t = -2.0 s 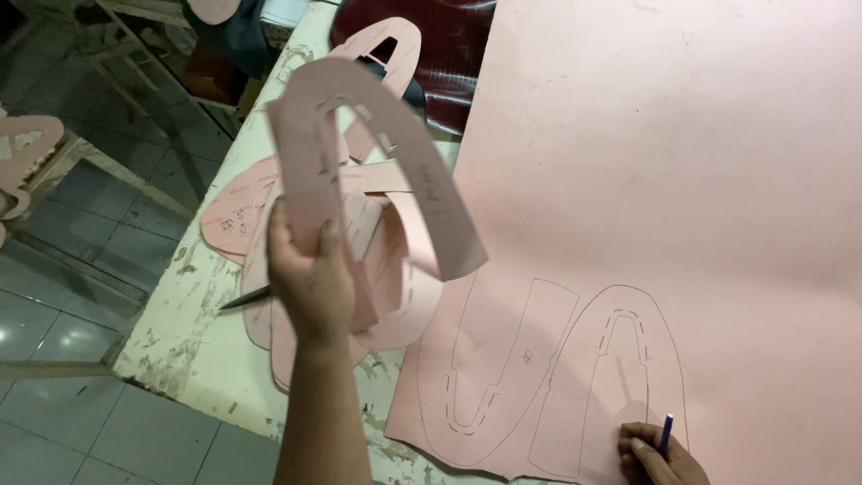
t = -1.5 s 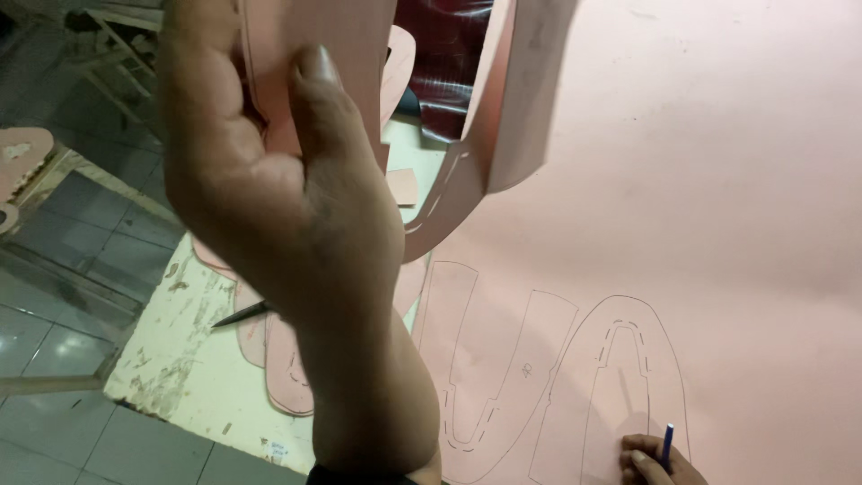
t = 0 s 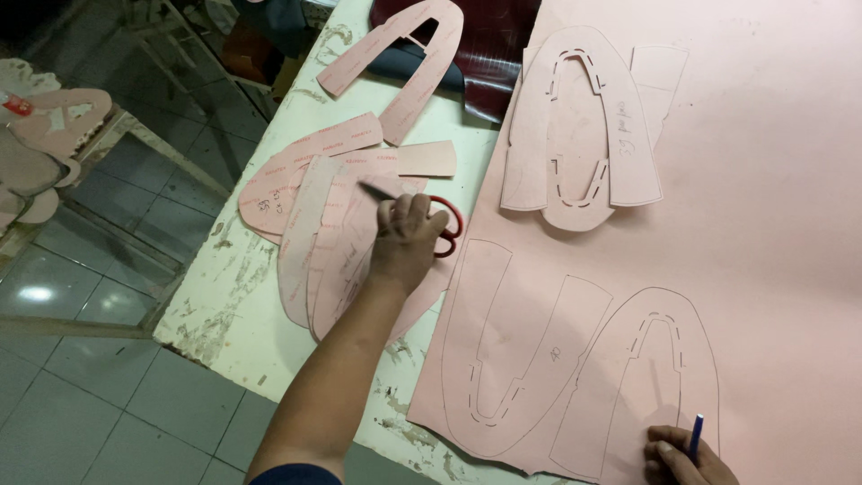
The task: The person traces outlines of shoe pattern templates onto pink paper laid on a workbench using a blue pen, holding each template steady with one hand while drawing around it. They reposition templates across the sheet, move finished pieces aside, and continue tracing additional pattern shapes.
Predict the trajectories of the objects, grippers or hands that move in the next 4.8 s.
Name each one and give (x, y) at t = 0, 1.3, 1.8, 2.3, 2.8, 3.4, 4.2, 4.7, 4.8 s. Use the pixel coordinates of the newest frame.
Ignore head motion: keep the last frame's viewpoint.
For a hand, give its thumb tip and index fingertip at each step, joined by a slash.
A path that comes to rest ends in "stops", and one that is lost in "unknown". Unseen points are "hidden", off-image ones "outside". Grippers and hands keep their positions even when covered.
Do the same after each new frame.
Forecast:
red-handled scissors: (415, 213) (409, 248) stops
pink U-shaped template with red print: (337, 276) (301, 325) (375, 257) (473, 274) (474, 286) (446, 304) stops
pink U-shaped template with red print and slots: hidden (294, 301) (373, 246) (389, 257) (392, 267) (327, 357) (488, 342) stops
pink U-shaped template with handwritten label: (347, 263) (291, 287) (373, 258) (381, 261) (357, 263) (421, 303) (616, 356) (711, 382) (699, 378)
blue pen: (695, 439) (693, 437) (695, 435) (693, 439) (694, 442) (643, 442) (697, 417) (716, 462) (754, 459)
left hand: (432, 233)/(441, 226) (290, 307)/(277, 303) (360, 322)/(349, 272) (420, 325)/(362, 295) (372, 316)/(336, 304) (433, 363)/(459, 339) (509, 390)/(522, 369) (509, 390)/(520, 377) (509, 391)/(518, 378)
right hand: (658, 438)/(649, 429) (663, 443)/(650, 435) (662, 443)/(649, 434) (664, 445)/(652, 436) (665, 448)/(651, 439) (616, 449)/(607, 443) (665, 418)/(658, 424) (706, 469)/(712, 453) (737, 469)/(747, 457)

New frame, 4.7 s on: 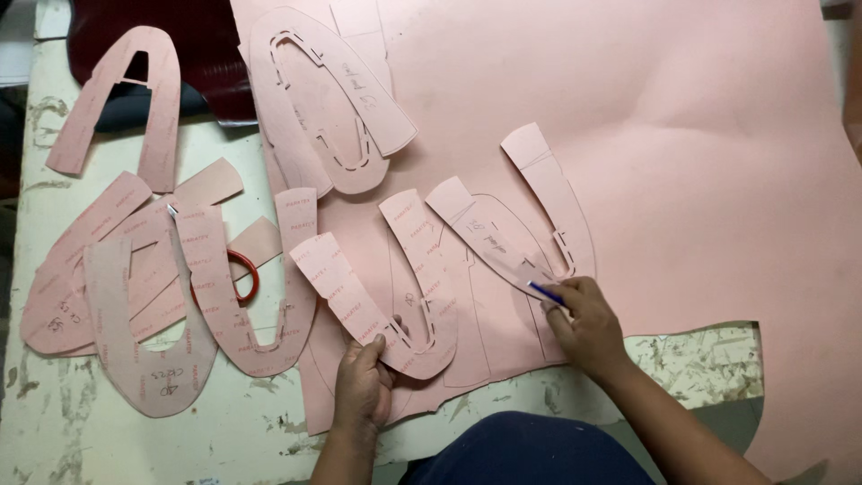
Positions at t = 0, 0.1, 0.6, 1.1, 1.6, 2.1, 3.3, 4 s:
pink U-shaped template with handwritten label: (519, 236) (519, 238) (526, 238) (609, 262) (626, 265) (633, 253) (629, 254) (624, 254)
blue pen: (550, 295) (579, 277) (590, 232) (658, 278) (685, 275) (690, 270) (680, 268) (673, 269)
left hand: (377, 336)/(386, 320) (376, 337)/(385, 321) (382, 337)/(388, 324) (412, 342)/(352, 340) (603, 322)/(573, 275) (603, 303)/(571, 258) (612, 304)/(571, 252) (600, 298)/(580, 262)
right hand: (544, 304)/(547, 290) (571, 291)/(577, 278) (565, 260)/(599, 229) (647, 285)/(683, 263) (686, 289)/(680, 264) (684, 289)/(681, 261) (676, 283)/(675, 247) (670, 285)/(670, 249)

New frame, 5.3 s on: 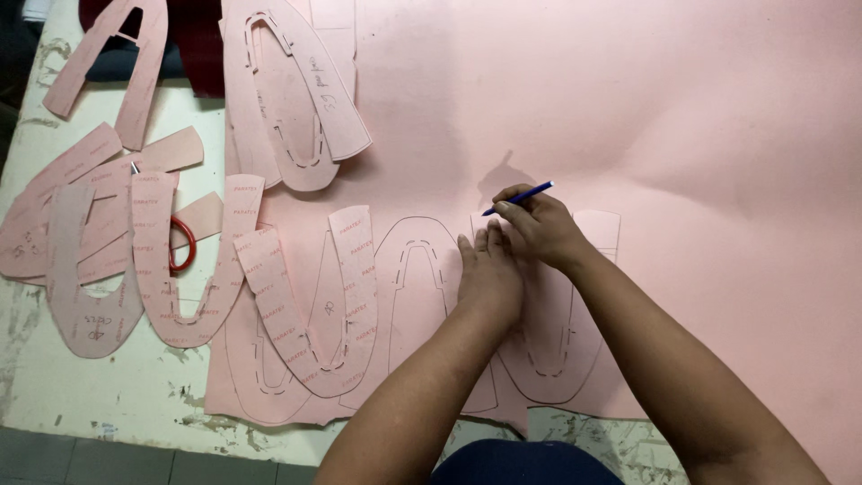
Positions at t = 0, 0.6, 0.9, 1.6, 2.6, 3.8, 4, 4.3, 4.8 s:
blue pen: (519, 198) (505, 193) (524, 191) (545, 238) (562, 320) (579, 352) (573, 347) (564, 335) (580, 309)
left hand: (507, 296)/(501, 234) (508, 297)/(499, 242) (495, 288)/(501, 228) (496, 329)/(501, 230) (497, 326)/(501, 232) (514, 335)/(502, 235) (514, 336)/(502, 235) unknown
right hand: (501, 204)/(497, 201) (488, 199)/(485, 199) (508, 199)/(508, 196) (528, 243)/(528, 235) (540, 326)/(539, 317) (558, 361)/(563, 358) (556, 359)/(564, 360) (553, 349)/(563, 349) (561, 320)/(568, 325)

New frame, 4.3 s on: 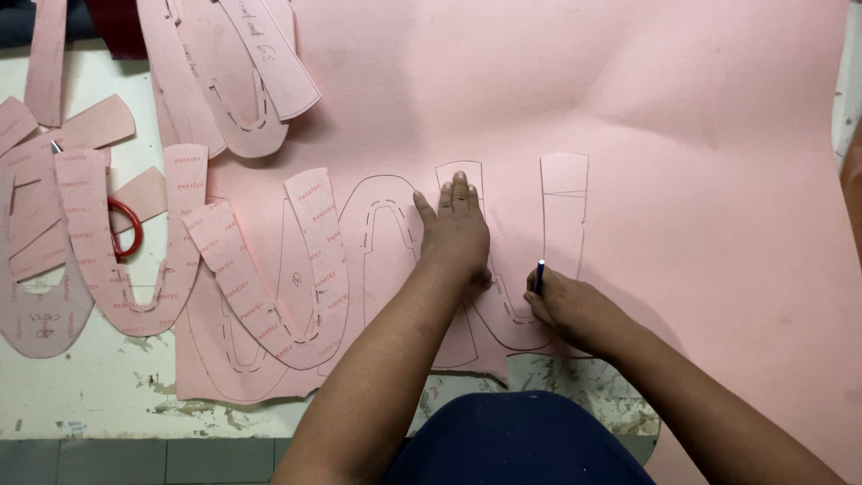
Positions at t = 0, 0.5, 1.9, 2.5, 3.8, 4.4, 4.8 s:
blue pen: (539, 280) (552, 252) (559, 251) (591, 223) (561, 205) (558, 235) (583, 203)
right hand: (528, 296)/(538, 295) (534, 265)/(542, 270) (540, 259)/(547, 262) (574, 224)/(568, 231) (543, 215)/(547, 212) (542, 250)/(546, 252) (563, 211)/(559, 210)

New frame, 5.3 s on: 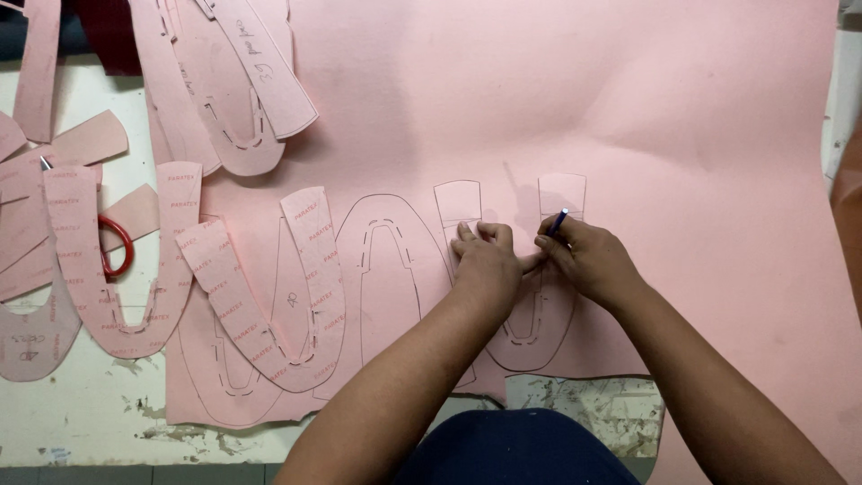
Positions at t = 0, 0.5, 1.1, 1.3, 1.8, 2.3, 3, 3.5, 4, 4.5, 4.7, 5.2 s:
blue pen: (555, 226) (552, 165) (560, 154) (562, 152) (599, 152) (619, 159) (626, 175) (623, 234) (622, 251) (612, 332) (599, 371) (544, 402)
left hand: (496, 287)/(548, 250) (492, 279)/(544, 246) (486, 286)/(545, 247) (488, 283)/(545, 246) (489, 287)/(543, 245) (542, 306)/(545, 243) (545, 309)/(554, 238) stops
right hand: (541, 241)/(544, 238) (537, 182)/(542, 179) (540, 168)/(541, 169) (542, 166)/(543, 167) (576, 161)/(573, 168) (596, 165)/(591, 172) (603, 174)/(598, 175) (599, 236)/(595, 235) (597, 254)/(595, 251) (587, 331)/(584, 322) (575, 368)/(573, 354) (526, 400)/(521, 386)

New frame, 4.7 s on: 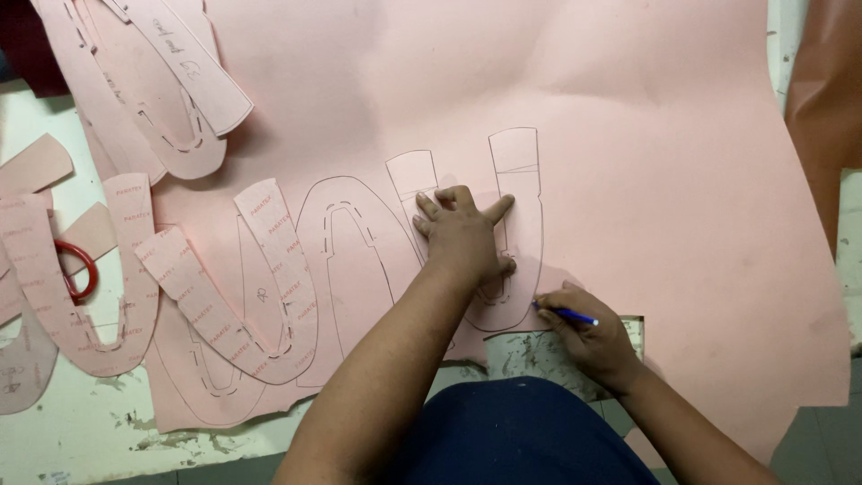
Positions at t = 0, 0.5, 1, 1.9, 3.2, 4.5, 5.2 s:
blue pen: (567, 314) (516, 351) (460, 316) (430, 216) (377, 127) (497, 231) (499, 263)
left hand: (511, 266)/(508, 195) (510, 266)/(508, 195) (442, 236)/(472, 175) (489, 240)/(469, 193) (428, 205)/(422, 193) (443, 262)/(429, 221) (450, 270)/(431, 217)
right hand: (544, 314)/(541, 301) (499, 352)/(492, 339) (463, 314)/(446, 303) (414, 236)/(423, 229) (363, 145)/(372, 144) (479, 240)/(479, 233) (479, 274)/(473, 268)

